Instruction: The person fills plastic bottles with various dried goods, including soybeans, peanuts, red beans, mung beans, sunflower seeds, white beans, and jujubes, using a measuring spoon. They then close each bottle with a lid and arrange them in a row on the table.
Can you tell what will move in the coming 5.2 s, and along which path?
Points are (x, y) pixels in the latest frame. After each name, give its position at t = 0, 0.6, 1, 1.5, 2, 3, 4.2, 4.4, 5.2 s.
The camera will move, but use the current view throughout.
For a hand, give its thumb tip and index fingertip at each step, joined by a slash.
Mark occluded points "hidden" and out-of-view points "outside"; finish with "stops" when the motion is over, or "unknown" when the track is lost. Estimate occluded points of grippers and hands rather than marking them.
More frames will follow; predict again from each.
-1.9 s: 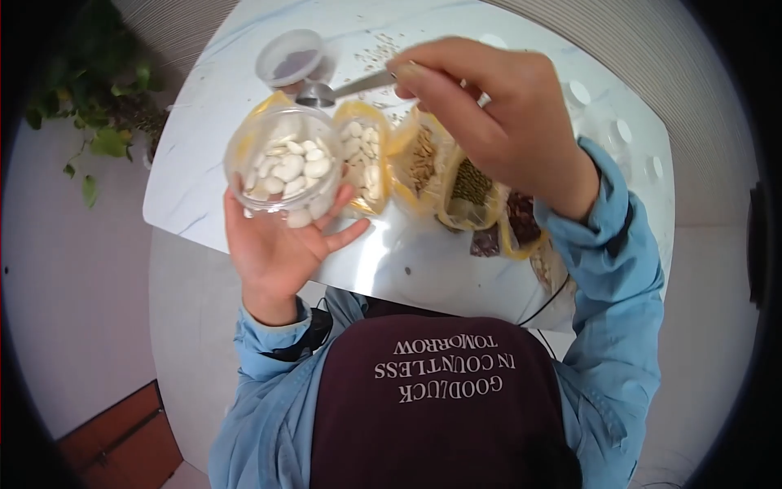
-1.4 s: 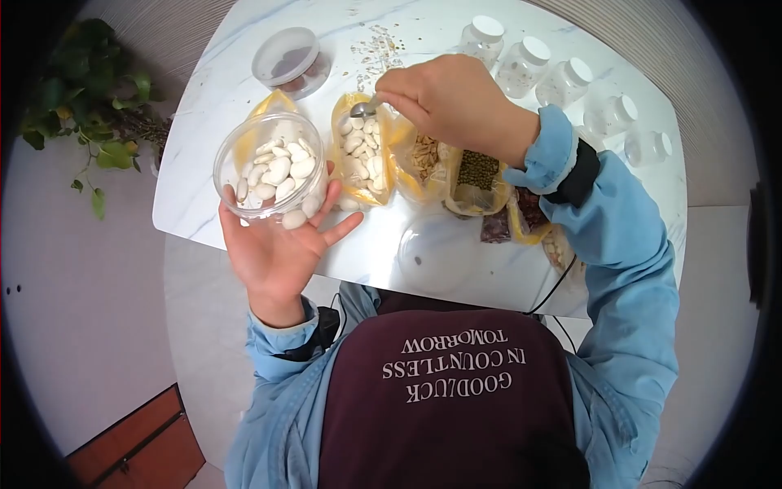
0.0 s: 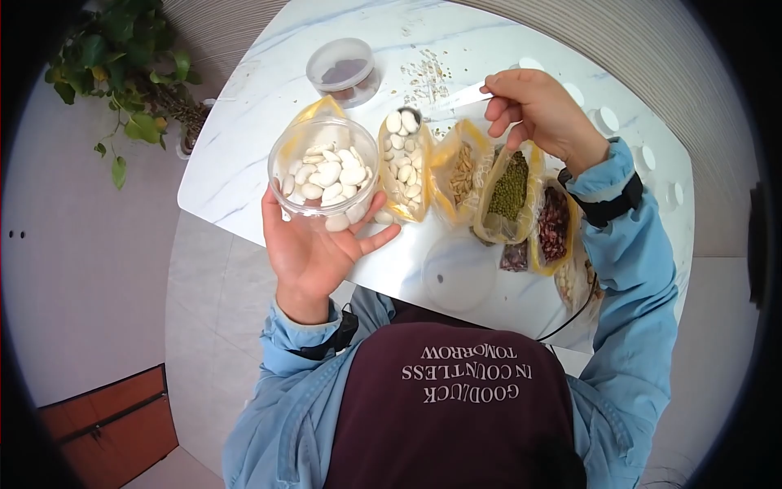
clear round plastic tub of white beans: (324, 171) (337, 169) (307, 166) (304, 164) (301, 162) (341, 169) hidden hidden (331, 168)
metal measuring spoon: (445, 103) (375, 121) (417, 121) (411, 149) (423, 154) (364, 150) (421, 157) (420, 154) (420, 82)
right hand: (488, 78)/(482, 93) (448, 116)/(433, 102) (438, 111)/(433, 110) (433, 128)/(430, 136) (455, 119)/(452, 135) (429, 138)/(415, 124) (442, 130)/(444, 146) (445, 126)/(446, 141) (479, 52)/(467, 69)

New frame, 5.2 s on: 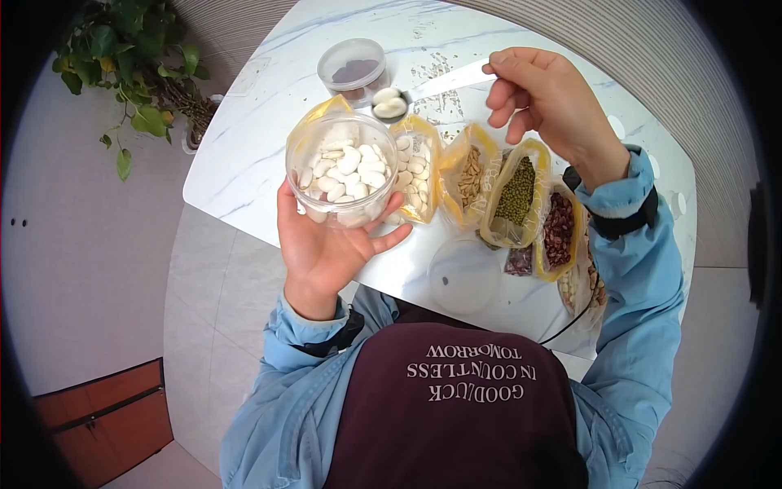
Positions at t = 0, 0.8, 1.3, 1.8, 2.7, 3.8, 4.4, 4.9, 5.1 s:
clear round plastic tub of white beans: (342, 167) (326, 167) (325, 166) (323, 167) (352, 171) (332, 166) (323, 166) (342, 169) (353, 171)
metal measuring spoon: (435, 86) (437, 121) (428, 160) (432, 161) (394, 134) (433, 160) (441, 153) (438, 89) (400, 120)
left hand: (292, 175)/(359, 152) (283, 179)/(344, 150) (284, 179)/(344, 150) (281, 180)/(341, 151) (300, 173)/(370, 153) (287, 179)/(346, 151) (278, 180)/(338, 150) (293, 175)/(359, 151) (304, 176)/(370, 153)
right hand: (494, 59)/(481, 75) (460, 108)/(457, 109) (455, 139)/(453, 154) (467, 131)/(464, 146) (458, 127)/(449, 119) (452, 132)/(455, 143) (475, 120)/(473, 134) (499, 66)/(487, 81) (460, 94)/(445, 104)

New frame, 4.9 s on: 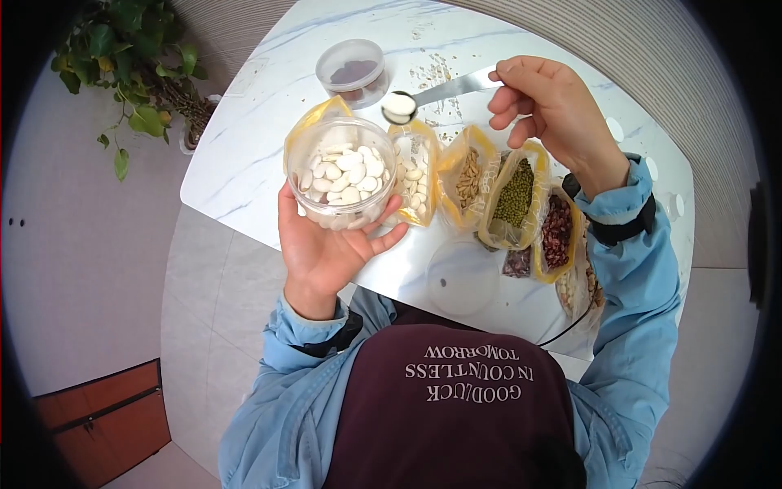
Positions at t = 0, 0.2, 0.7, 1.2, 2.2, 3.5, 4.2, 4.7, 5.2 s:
clear round plastic tub of white beans: (341, 171) (352, 173) (321, 171) (316, 170) (328, 170) (326, 167) (325, 163) (341, 169) (353, 170)
metal measuring spoon: (439, 92) (401, 123) (430, 95) (416, 141) (447, 122) (429, 138) (431, 164) (441, 96) (392, 135)
left hand: (292, 177)/(358, 153) (303, 178)/(369, 155) (279, 183)/(340, 153) (276, 186)/(335, 152) (281, 182)/(344, 153) (281, 179)/(343, 151) (280, 174)/(341, 147) (291, 176)/(357, 151) (303, 174)/(372, 154)
right hand: (499, 69)/(487, 84) (462, 98)/(446, 107) (473, 91)/(466, 87) (442, 125)/(438, 131) (491, 100)/(484, 114) (453, 126)/(450, 128) (463, 137)/(459, 151) (497, 79)/(486, 90) (455, 138)/(449, 123)

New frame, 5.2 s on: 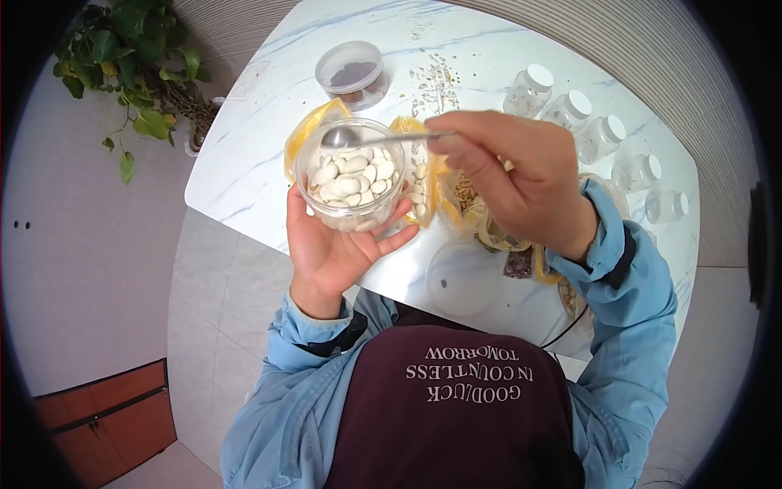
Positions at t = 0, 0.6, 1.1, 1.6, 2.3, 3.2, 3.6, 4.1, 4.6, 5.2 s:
clear round plastic tub of white beans: (351, 172) (319, 173) (311, 170) (311, 170) (326, 175) (317, 179) (321, 179) (320, 174) (316, 173) (325, 178)
metal measuring spoon: (382, 138) (421, 139) (422, 170) (424, 179) (460, 129) (447, 162) (439, 164) (432, 184) (431, 180) (449, 118)
left hand: (302, 177)/(370, 156) (277, 186)/(336, 155) (270, 186)/(327, 153) (270, 186)/(326, 154) (284, 185)/(346, 157) (280, 191)/(338, 162) (280, 193)/(340, 163) (287, 188)/(336, 158) (281, 187)/(332, 157) (281, 185)/(344, 158)
right hand: (445, 140)/(440, 125) (450, 129)/(445, 134) (447, 153)/(448, 167) (453, 162)/(461, 180) (519, 128)/(513, 149) (480, 163)/(484, 169) (459, 168)/(463, 170) (461, 176)/(464, 189) (457, 166)/(462, 185) (505, 109)/(501, 129)

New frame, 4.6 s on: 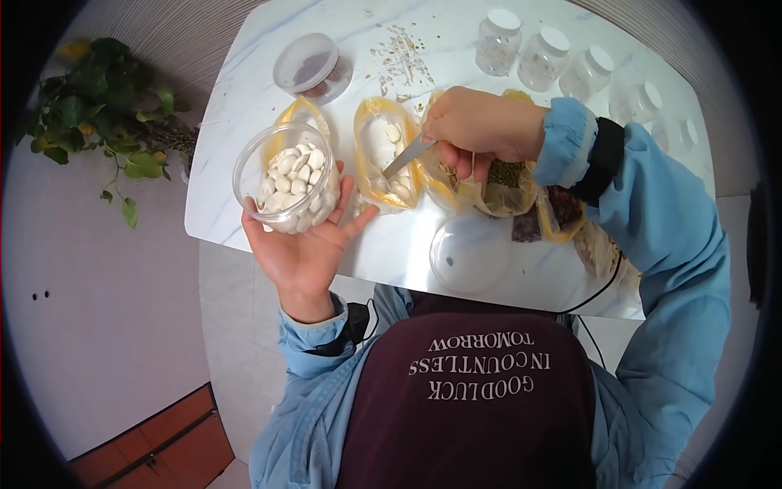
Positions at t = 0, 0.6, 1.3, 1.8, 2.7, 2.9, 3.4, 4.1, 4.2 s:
clear round plastic tub of white beans: (286, 177) (293, 180) (300, 177) (299, 177) (294, 176) (291, 179) (308, 179) (286, 184) (285, 185)
metal measuring spoon: (406, 155) (400, 84) (332, 73) (375, 117) (406, 145) (411, 130) (338, 87) (390, 101) (387, 113)
left hand: (254, 200)/(299, 157) (252, 199)/(308, 155) (256, 196)/(317, 152) (258, 196)/(308, 152) (251, 200)/(307, 154) (249, 203)/(304, 157) (260, 200)/(314, 153) (250, 210)/(297, 163) (249, 211)/(293, 165)
right hand: (431, 134)/(441, 153) (458, 57)/(462, 80) (399, 55)/(393, 46) (409, 101)/(396, 101) (429, 101)/(435, 119) (436, 86)/(442, 102) (392, 30)/(392, 52) (412, 74)/(409, 76) (407, 88)/(410, 92)

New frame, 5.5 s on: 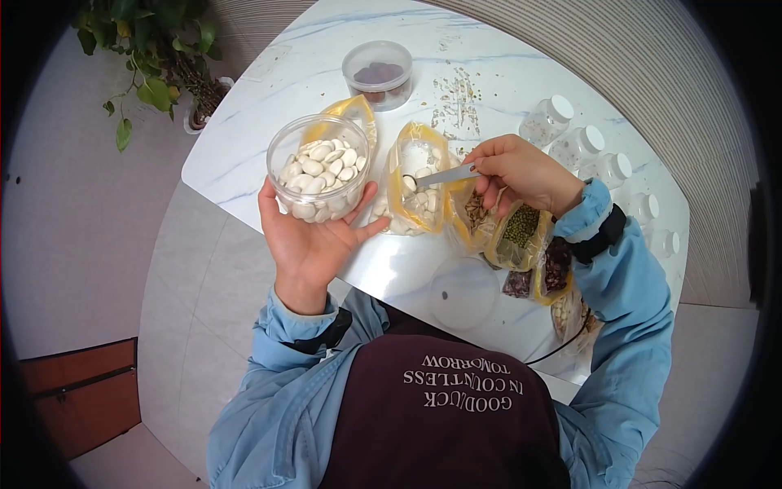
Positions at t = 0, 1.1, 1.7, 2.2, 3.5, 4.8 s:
clear round plastic tub of white beans: (319, 166) (360, 172) (312, 113) (310, 128) (348, 168) (345, 164)
metal measuring spoon: (439, 177) (414, 128) (440, 157) (440, 185) (442, 141) (435, 187)
left hand: (273, 181)/(331, 154) (306, 167)/(383, 154) (252, 120)/(336, 93) (254, 135)/(331, 102) (293, 174)/(359, 154) (291, 171)/(356, 152)
right hand: (479, 166)/(466, 172) (501, 148)/(480, 119) (477, 154)/(463, 145) (478, 169)/(466, 175) (492, 146)/(471, 130) (472, 170)/(459, 176)

